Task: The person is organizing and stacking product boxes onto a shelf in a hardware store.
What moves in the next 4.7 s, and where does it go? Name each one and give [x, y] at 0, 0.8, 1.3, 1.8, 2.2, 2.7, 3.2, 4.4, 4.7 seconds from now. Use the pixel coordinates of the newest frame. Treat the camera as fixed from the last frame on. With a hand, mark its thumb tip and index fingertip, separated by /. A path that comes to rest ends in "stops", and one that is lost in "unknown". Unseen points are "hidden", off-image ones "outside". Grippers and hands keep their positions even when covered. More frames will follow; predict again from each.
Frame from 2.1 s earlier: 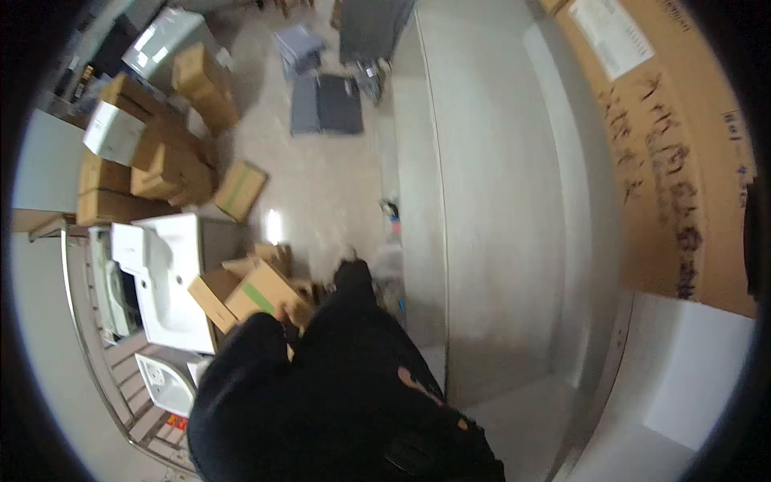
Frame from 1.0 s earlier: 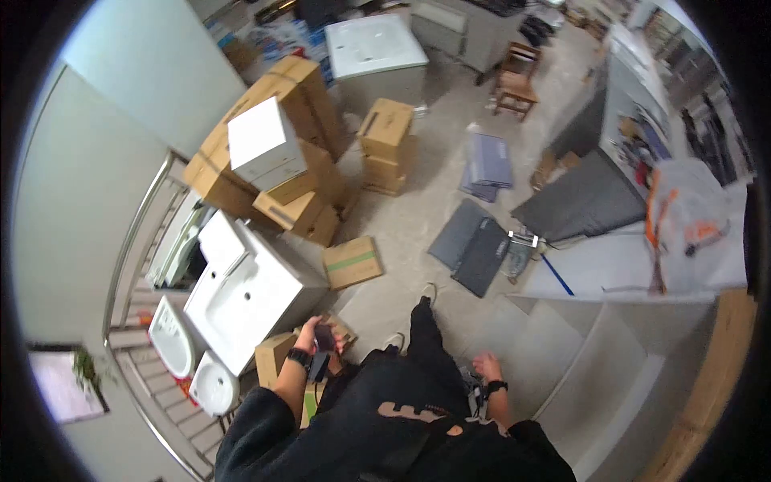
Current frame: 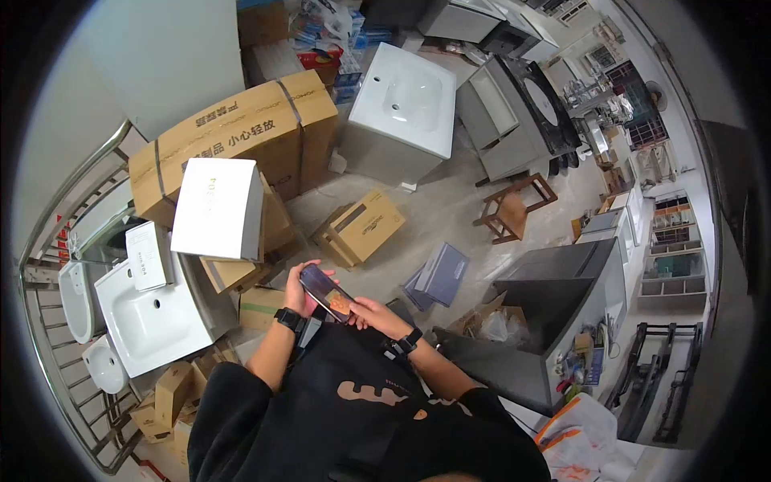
smartphone: [328, 294] [446, 158] [442, 141] stops
left hand: [301, 260]/[321, 258] [370, 284]/[370, 289] [423, 300]/[422, 306] [434, 300]/[433, 303] [435, 300]/[435, 302] [432, 320]/[432, 317] [469, 331]/[468, 326] [405, 408]/[410, 405] [326, 451]/[330, 447]
right hand: [354, 299]/[348, 306] [449, 168]/[446, 172] [444, 152]/[440, 155] [434, 162]/[432, 163] [431, 163]/[428, 163] [416, 218]/[412, 219] [435, 267]/[437, 264] [294, 389]/[311, 375] [391, 291]/[406, 287]

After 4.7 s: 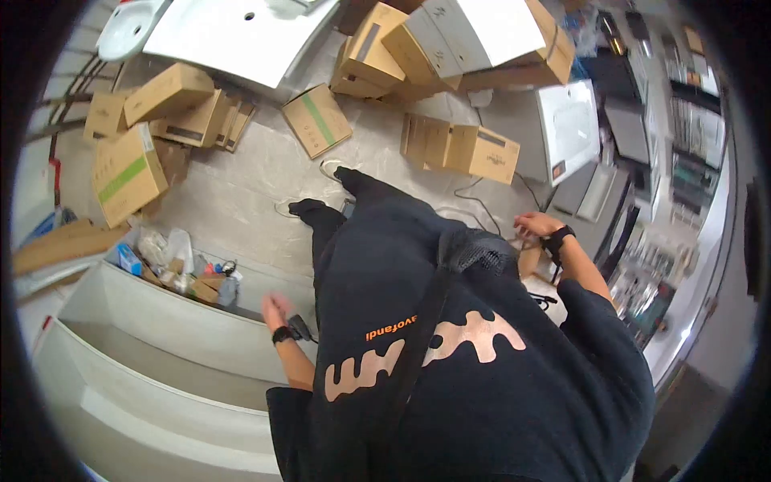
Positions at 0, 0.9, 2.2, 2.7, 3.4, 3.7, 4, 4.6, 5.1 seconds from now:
dark grey faucet box: [346, 257] [346, 257] [346, 257] [346, 257] [346, 257] [346, 257] [343, 255] [360, 266] [350, 286]
left hand: [270, 290]/[275, 289] outside [311, 299]/[314, 290] [404, 213]/[395, 209] [402, 236]/[394, 232] [359, 236]/[354, 233] [362, 232]/[361, 228] [364, 226]/[362, 223] [416, 241]/[411, 237]
right hand: [511, 217]/[513, 226] [469, 231]/[457, 237] [191, 304]/[197, 298] [262, 245]/[264, 239] [348, 282]/[346, 274] [341, 257]/[334, 247] [331, 251]/[325, 240] [346, 271]/[341, 262] [344, 304]/[328, 305]

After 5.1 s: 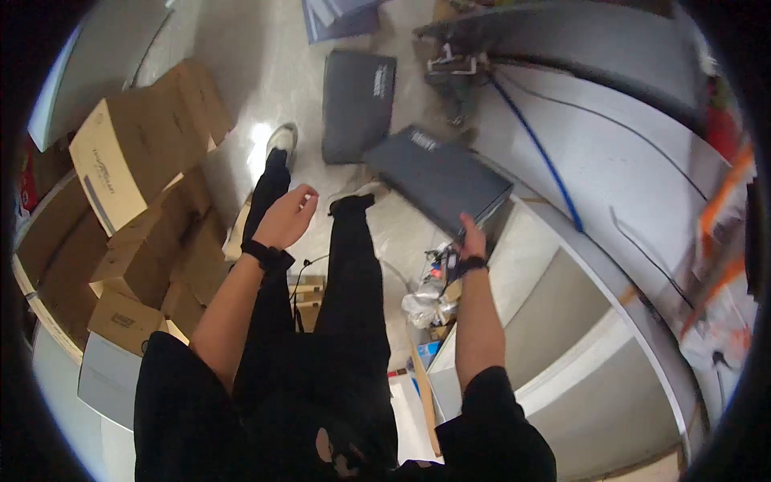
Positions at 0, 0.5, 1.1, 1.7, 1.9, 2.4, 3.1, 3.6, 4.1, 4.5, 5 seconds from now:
dark grey faucet box: [438, 178] [498, 414] [483, 463] [453, 470] [452, 478] outside outside outside outside outside outside
left hand: [313, 198]/[312, 193] [384, 306]/[383, 267] [504, 436]/[487, 404] outside/[493, 458] outside/[492, 460] outside/[511, 479] outside outside outside outside outside
right hand: [462, 212]/[464, 219] [494, 451]/[519, 442] outside outside outside outside outside outside outside outside outside

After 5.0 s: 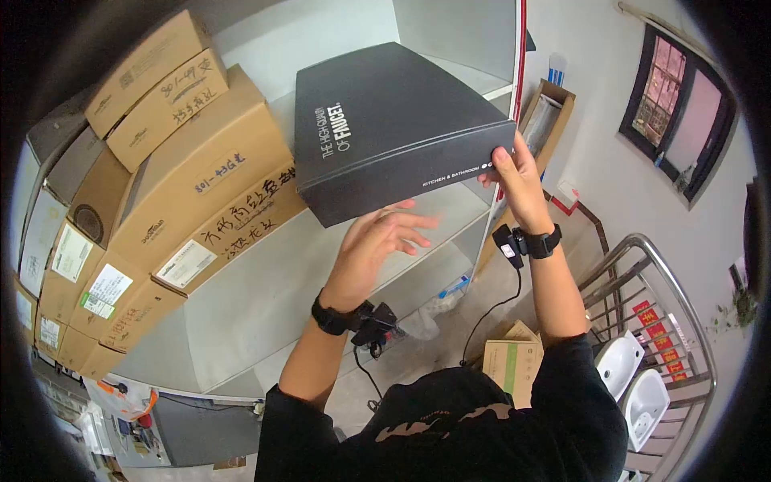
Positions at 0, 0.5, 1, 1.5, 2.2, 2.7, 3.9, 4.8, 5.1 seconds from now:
dark grey faucet box: [395, 127] [383, 125] [445, 109] [424, 118] [454, 145] [472, 196] [438, 94] [439, 63] [439, 63]
stack of two small brown cardboard boxes: [157, 90] [157, 90] [157, 90] [157, 90] [157, 90] [157, 90] [157, 90] [142, 97] [154, 91]
left hand: [389, 209]/[417, 202] [314, 213]/[363, 223] [367, 198]/[392, 189] [388, 169]/[385, 159] [412, 260]/[408, 212] [394, 285]/[377, 226] [470, 160]/[483, 166] [64, 102]/[94, 104] [93, 100]/[121, 97]
right hand: [496, 145]/[490, 124] [468, 184]/[532, 137] [532, 151]/[560, 124] [598, 177]/[573, 156] [581, 170]/[561, 159] [586, 141]/[584, 129] [544, 119]/[565, 95] [168, 53]/[203, 27] [187, 78]/[216, 21]

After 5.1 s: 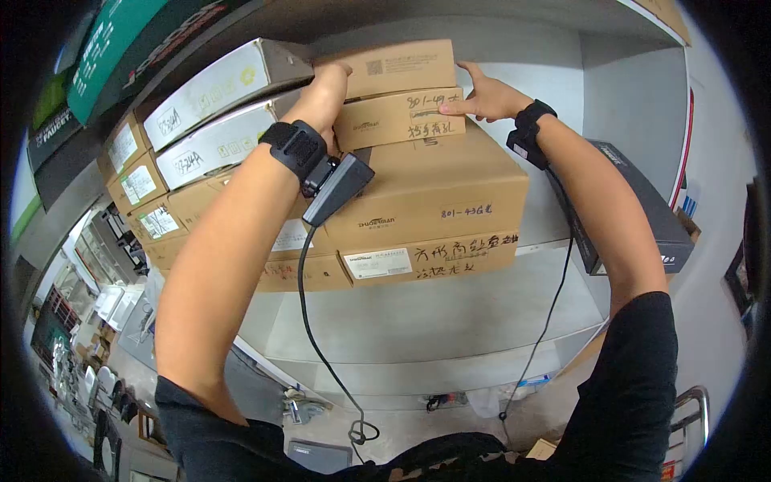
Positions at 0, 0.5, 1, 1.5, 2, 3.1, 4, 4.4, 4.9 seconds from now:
stack of two small brown cardboard boxes: [393, 94] [393, 94] [400, 87] [413, 96] [418, 97] [417, 115] [479, 156] [589, 283] outside
left hand: [349, 67]/[372, 82] [370, 69]/[341, 100] [371, 78]/[357, 88] [394, 60]/[403, 83] [365, 138]/[364, 128] [276, 216]/[368, 223] [235, 293]/[356, 239] [318, 456]/[419, 392] outside/[562, 460]
right hand: [441, 105]/[464, 62] [452, 101]/[460, 60] [443, 96]/[454, 77] [508, 100]/[495, 95] [506, 112]/[492, 104] [580, 73]/[524, 96] [676, 196]/[644, 184] [702, 350]/[687, 319] unknown

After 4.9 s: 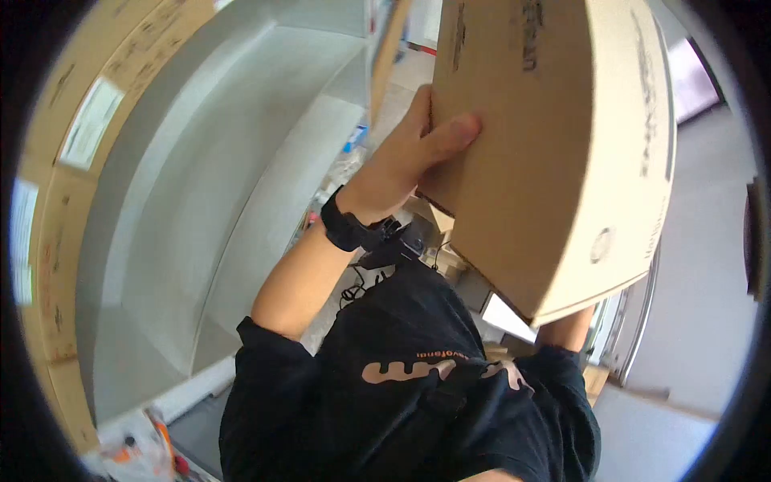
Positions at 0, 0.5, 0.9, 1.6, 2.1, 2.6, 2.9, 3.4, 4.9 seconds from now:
stack of two small brown cardboard boxes: [548, 151] [540, 225] [484, 188] [472, 175] [470, 165] stops
left hand: [476, 116]/[470, 92] [487, 189]/[486, 195] [441, 173]/[437, 174] [434, 169]/[428, 174] [439, 148]/[439, 157] [432, 138]/[425, 139] [397, 112]/[396, 111] outside unknown
right hand: [612, 229]/[598, 206] [574, 278]/[564, 262] [531, 223]/[519, 216] [510, 191]/[497, 190] [501, 180]/[494, 180] [511, 175]/[514, 172] [522, 155]/[523, 147] outside outside

